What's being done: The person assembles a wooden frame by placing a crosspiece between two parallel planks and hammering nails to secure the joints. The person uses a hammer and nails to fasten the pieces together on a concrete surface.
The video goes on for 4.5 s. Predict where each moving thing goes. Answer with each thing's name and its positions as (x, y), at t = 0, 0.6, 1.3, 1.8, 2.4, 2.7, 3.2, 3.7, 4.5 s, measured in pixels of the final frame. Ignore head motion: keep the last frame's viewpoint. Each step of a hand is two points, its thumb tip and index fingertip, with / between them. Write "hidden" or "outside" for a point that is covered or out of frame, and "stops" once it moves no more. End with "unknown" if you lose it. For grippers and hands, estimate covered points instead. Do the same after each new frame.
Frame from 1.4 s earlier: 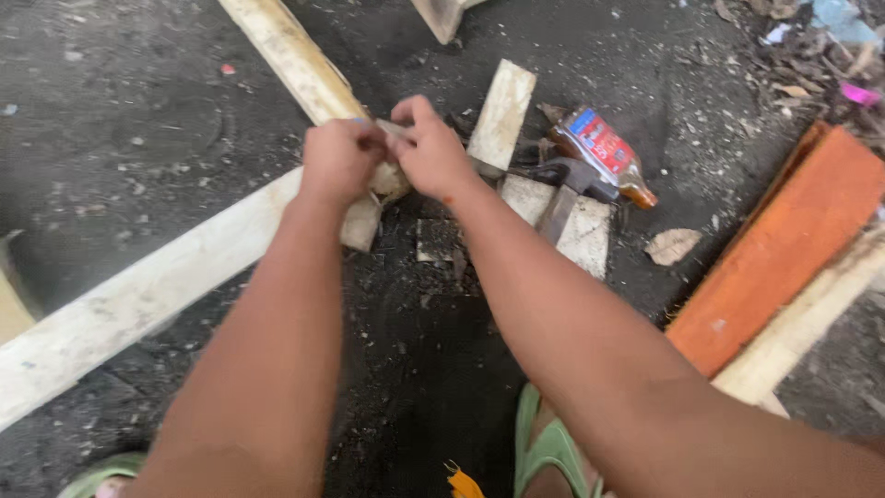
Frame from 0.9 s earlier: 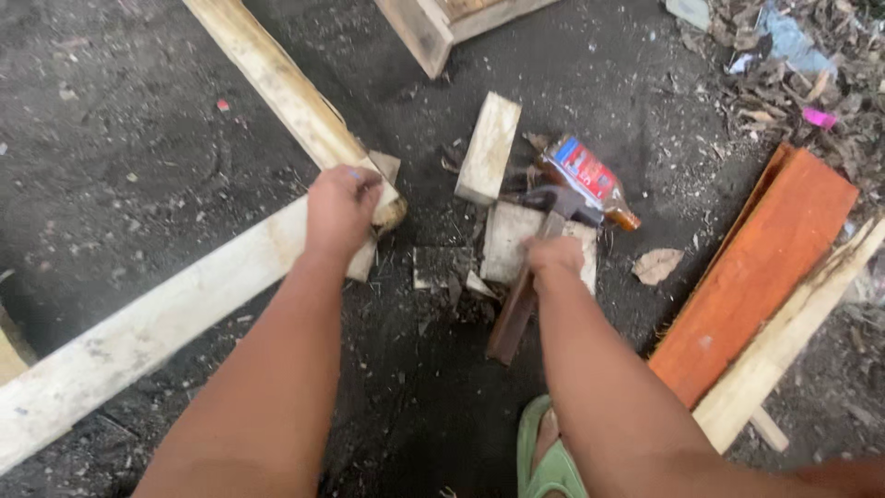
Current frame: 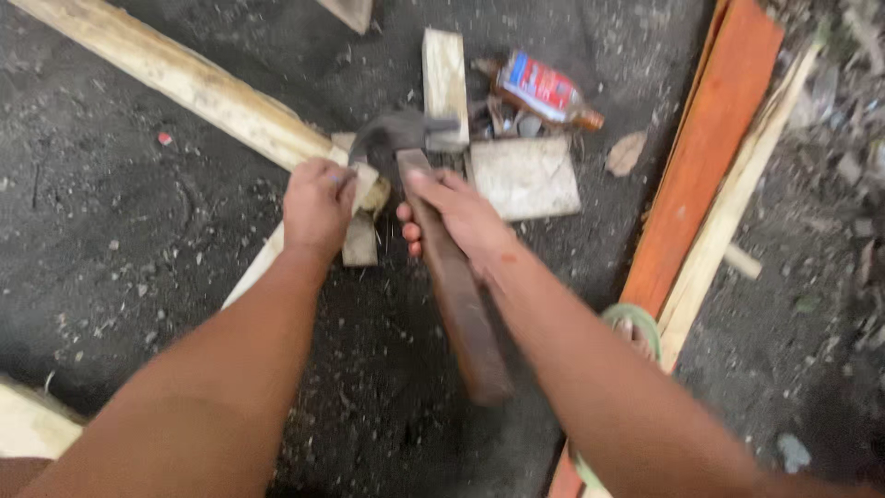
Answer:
claw hammer with wooden handle: (434, 238) (404, 217) (410, 230) (395, 233) (390, 248) (400, 145) (386, 253) (370, 237) (412, 272)
small metal nail: (346, 178) (334, 196) (330, 183) (341, 183) (341, 183) (341, 183) hidden hidden hidden
left hand: (351, 184)/(351, 176) (350, 188)/(344, 186) (342, 192)/(328, 175) (271, 250)/(232, 239) (270, 256)/(241, 249) (263, 256)/(235, 250) (270, 256)/(245, 252) (264, 245)/(237, 239) (274, 259)/(252, 260)
right hand: (420, 173)/(413, 182) (377, 184)/(404, 150) (377, 187)/(408, 162) (366, 189)/(394, 173) (359, 209)/(387, 196) (369, 166)/(389, 184) (356, 205)/(395, 193) (326, 181)/(353, 170) (370, 229)/(403, 226)

